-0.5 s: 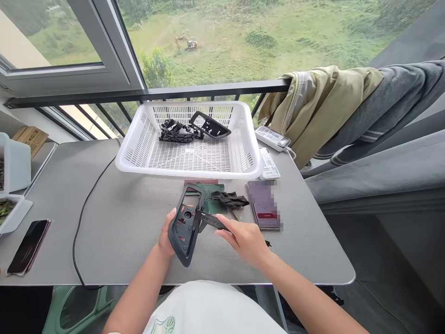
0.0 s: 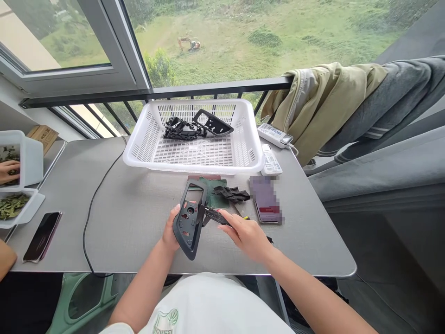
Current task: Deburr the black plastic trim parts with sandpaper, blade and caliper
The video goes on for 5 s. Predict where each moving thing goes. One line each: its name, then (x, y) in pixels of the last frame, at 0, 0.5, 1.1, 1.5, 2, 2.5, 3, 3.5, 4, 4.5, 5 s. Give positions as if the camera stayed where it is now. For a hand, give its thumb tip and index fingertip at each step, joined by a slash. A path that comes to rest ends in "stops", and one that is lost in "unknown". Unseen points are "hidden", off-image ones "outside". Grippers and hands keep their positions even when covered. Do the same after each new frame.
black plastic trim part: (189, 220) (177, 211) (162, 235) (162, 227) (169, 216) (215, 225) (196, 254) (189, 251) (190, 245) (187, 245) (186, 252)
black caliper: (222, 218) (236, 214) (226, 224) (226, 224) (204, 232) (219, 250) stops
metal file with yellow and black handle: (244, 217) (244, 217) (244, 217) (244, 217) (244, 217) (244, 217) (244, 217) (252, 232) (248, 232) (251, 231) (256, 239)
left hand: (181, 204)/(195, 204) (174, 217)/(170, 200) (185, 243)/(148, 219) (171, 232)/(151, 216) (157, 212)/(163, 211) (196, 231)/(193, 250) (207, 232)/(201, 233) (191, 218)/(190, 214) (192, 210)/(193, 206) (193, 222)/(200, 207) (194, 229)/(203, 213)
right hand: (222, 226)/(216, 212) (234, 222)/(230, 211) (229, 237)/(223, 214) (227, 233)/(221, 214) (209, 236)/(203, 223) (233, 216)/(231, 222) (217, 221)/(217, 217) (239, 214)/(234, 206) (232, 216)/(230, 205) (232, 227)/(222, 214) (232, 234)/(222, 221)

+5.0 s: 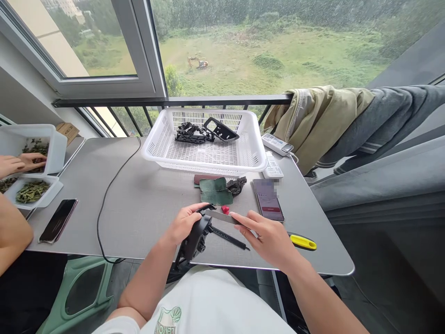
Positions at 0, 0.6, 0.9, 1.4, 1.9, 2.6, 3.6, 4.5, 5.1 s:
black plastic trim part: (195, 238) (195, 240) (200, 237) (211, 239) (217, 224) (217, 221) (224, 223) (222, 236) (211, 223)
metal file with yellow and black handle: (261, 229) (267, 233) (246, 232) (237, 243) (249, 237) (253, 252) (268, 277) (278, 283) (268, 268)
left hand: (204, 217)/(211, 206) (205, 216)/(210, 208) (209, 214)/(211, 207) (207, 216)/(210, 211) (212, 220)/(208, 212) (211, 224)/(208, 210) (209, 228)/(208, 220) (206, 234)/(209, 222) (191, 209)/(191, 206)
right hand: (239, 222)/(229, 213) (240, 222)/(231, 211) (234, 217)/(224, 212) (225, 222)/(212, 221) (236, 224)/(228, 213) (233, 235)/(224, 222) (240, 243)/(231, 255) (242, 252)/(236, 264) (248, 240)/(233, 242)

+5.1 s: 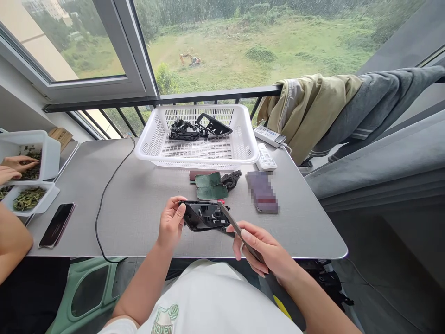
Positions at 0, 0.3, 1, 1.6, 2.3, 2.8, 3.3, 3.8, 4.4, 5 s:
black plastic trim part: (205, 216) (212, 213) (210, 205) (201, 199) (198, 197) (204, 206) (206, 205) (207, 199) (191, 195) (199, 203)
metal file with yellow and black handle: (254, 252) (241, 245) (239, 240) (239, 241) (234, 242) (234, 240) (230, 238) (231, 234) (241, 238) (236, 241)
left hand: (185, 205)/(186, 202) (183, 200)/(182, 200) (192, 206)/(183, 204) (187, 207)/(179, 207) (187, 210)/(178, 209) (187, 205)/(179, 203) (200, 211)/(183, 204) (204, 217)/(184, 206) (199, 217)/(189, 210) (197, 212)/(179, 209)
right hand: (241, 230)/(228, 234) (233, 227)/(220, 222) (230, 220)/(218, 213) (226, 228)/(215, 223) (217, 232)/(208, 227) (224, 220)/(213, 217) (223, 220)/(211, 218) (224, 217)/(213, 212) (225, 226)/(218, 219) (221, 224)/(211, 220)

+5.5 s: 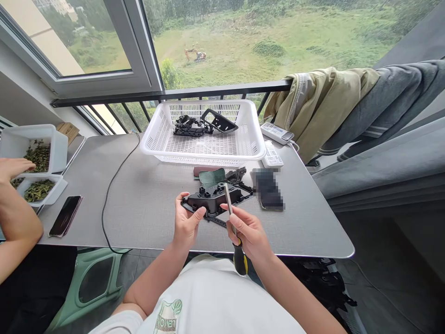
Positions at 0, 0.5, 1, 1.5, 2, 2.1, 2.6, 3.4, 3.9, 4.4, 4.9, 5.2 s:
black plastic trim part: (216, 199) (221, 198) (210, 189) (194, 188) (190, 186) (192, 186) (210, 188) (224, 200) (223, 202) (223, 202) (216, 203) (205, 199)
metal file with yellow and black handle: (235, 232) (232, 228) (243, 242) (245, 248) (248, 248) (247, 248) (245, 239) (245, 229) (244, 231) (243, 232) (242, 233) (251, 244)
left hand: (204, 206)/(187, 194) (213, 208)/(200, 194) (196, 204)/(197, 204) (198, 209)/(198, 208) (197, 207)/(196, 206) (196, 207)/(195, 206) (197, 204)/(192, 205) (210, 210)/(197, 202) (204, 214)/(197, 202) (206, 212)/(197, 201) (205, 213)/(193, 206) (200, 214)/(192, 212)
right hand: (229, 213)/(215, 207) (222, 212)/(215, 202) (232, 220)/(219, 222) (224, 223)/(218, 233) (227, 224)/(219, 234) (225, 222)/(218, 232) (232, 215)/(221, 219) (241, 212)/(226, 201) (239, 217)/(225, 204) (237, 218)/(223, 206) (237, 219)/(220, 209) (230, 232)/(220, 235)

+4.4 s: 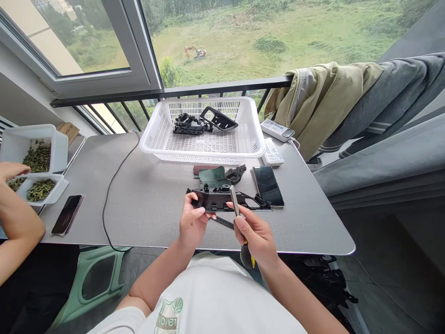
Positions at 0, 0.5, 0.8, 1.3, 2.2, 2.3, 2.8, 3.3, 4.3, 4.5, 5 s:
black plastic trim part: (222, 199) (215, 201) (204, 197) (200, 198) (215, 201) (214, 200) (212, 199) (203, 194) (202, 195) (204, 196) (210, 199)
metal file with yellow and black handle: (242, 229) (241, 230) (250, 241) (249, 243) (242, 232) (238, 232) (241, 235) (244, 245) (242, 246) (244, 246) (245, 239)
left hand: (205, 210)/(196, 200) (204, 211)/(192, 204) (199, 212)/(191, 210) (199, 216)/(193, 215) (206, 208)/(191, 195) (208, 208)/(191, 193) (197, 204)/(191, 199) (198, 206)/(192, 207) (198, 205)/(190, 205) (197, 203)/(190, 203) (197, 199)/(187, 197)
right hand: (236, 215)/(223, 204) (236, 217)/(220, 206) (229, 230)/(219, 233) (226, 232)/(224, 243) (237, 218)/(221, 210) (234, 220)/(219, 213) (234, 221)/(219, 217) (223, 228)/(216, 231) (221, 230)/(217, 237) (222, 229)/(214, 232) (236, 222)/(219, 218)

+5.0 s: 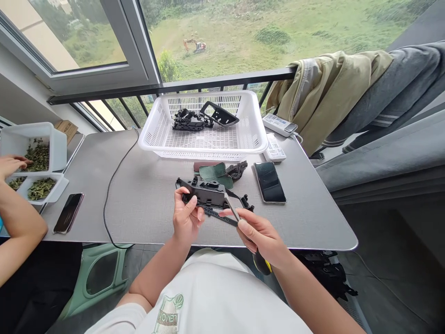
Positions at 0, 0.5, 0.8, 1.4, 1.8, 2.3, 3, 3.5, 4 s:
black plastic trim part: (211, 196) (216, 191) (216, 191) (217, 191) (217, 192) (209, 193) (197, 192) (195, 192) (201, 192)
metal file with yellow and black handle: (247, 236) (243, 229) (244, 229) (248, 226) (246, 226) (237, 228) (245, 240) (248, 246) (251, 231)
left hand: (197, 197)/(187, 195) (204, 206)/(190, 190) (209, 211)/(192, 183) (211, 212)/(196, 182) (217, 211)/(198, 183) (216, 203)/(194, 185) (203, 204)/(194, 191) (204, 206)/(196, 193) (200, 199)/(188, 185)
right hand: (237, 220)/(220, 215) (239, 215)/(222, 204) (240, 215)/(223, 202) (246, 213)/(230, 200) (244, 213)/(228, 200) (232, 217)/(217, 205) (227, 220)/(220, 223) (227, 225)/(222, 230) (242, 211)/(225, 202)

